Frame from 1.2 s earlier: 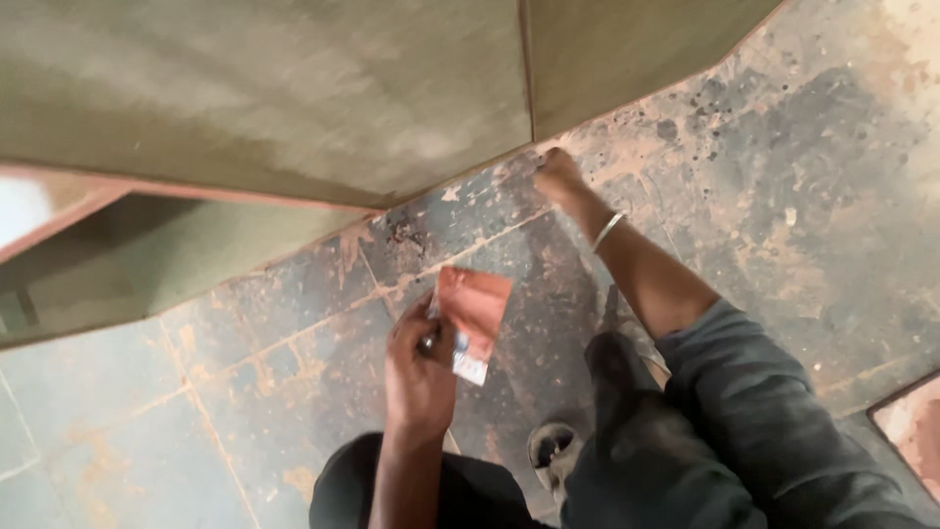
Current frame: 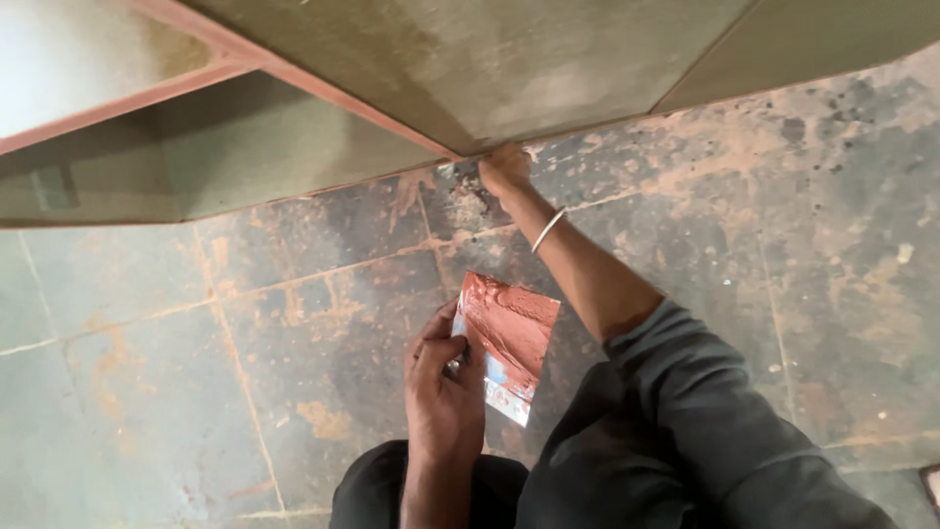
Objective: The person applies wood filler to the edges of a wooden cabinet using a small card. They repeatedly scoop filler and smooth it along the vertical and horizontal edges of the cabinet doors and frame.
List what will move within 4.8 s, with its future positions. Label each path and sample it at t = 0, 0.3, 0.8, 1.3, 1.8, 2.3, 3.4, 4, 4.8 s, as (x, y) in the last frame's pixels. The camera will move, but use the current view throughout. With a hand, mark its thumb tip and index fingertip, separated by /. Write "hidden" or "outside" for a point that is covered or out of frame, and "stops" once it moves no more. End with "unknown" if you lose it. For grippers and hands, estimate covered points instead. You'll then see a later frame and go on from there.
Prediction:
small card with pink wood filler: (504, 344) (475, 336) (556, 293) (683, 377) hidden hidden hidden hidden hidden
left hand: (472, 337)/(469, 338) (424, 340)/(435, 304) (493, 280)/(530, 228) (534, 349)/(581, 266) unknown
right hand: (482, 140)/(493, 139) (505, 182)/(500, 167) (678, 247)/(569, 234) outside/(836, 215) unknown

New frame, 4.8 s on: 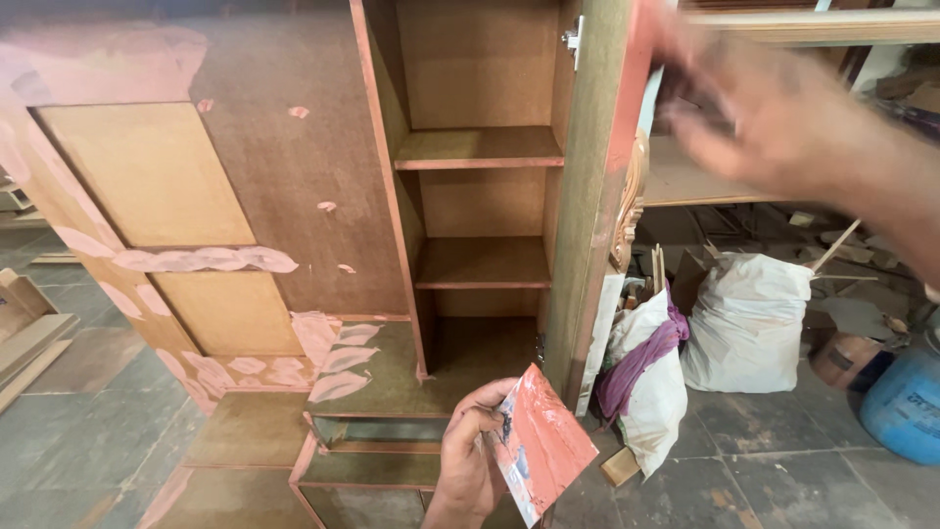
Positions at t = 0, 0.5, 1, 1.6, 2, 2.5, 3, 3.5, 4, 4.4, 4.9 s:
small card with pink wood filler: (539, 442) (523, 420) (488, 450) (437, 490) (447, 497) outside outside outside outside outside outside
tall green cabinet door: (602, 206) (602, 206) (602, 206) (602, 206) (602, 206) (602, 206) (602, 206) (602, 206) (602, 206) (515, 325) (400, 302)
left hand: (493, 422)/(528, 386) (482, 403)/(514, 370) (449, 438)/(480, 404) (399, 473)/(434, 438) (410, 485)/(437, 448) outside outside outside outside outside outside
right hand: (664, 123)/(634, 44) (683, 74)/(663, 2) (594, 330)/(544, 339) (638, 322)/(556, 309) (586, 324)/(529, 329) (549, 474)/(495, 477) outside/(491, 526) outside outside/(569, 452) (522, 507)/(554, 440) (430, 473)/(439, 405)

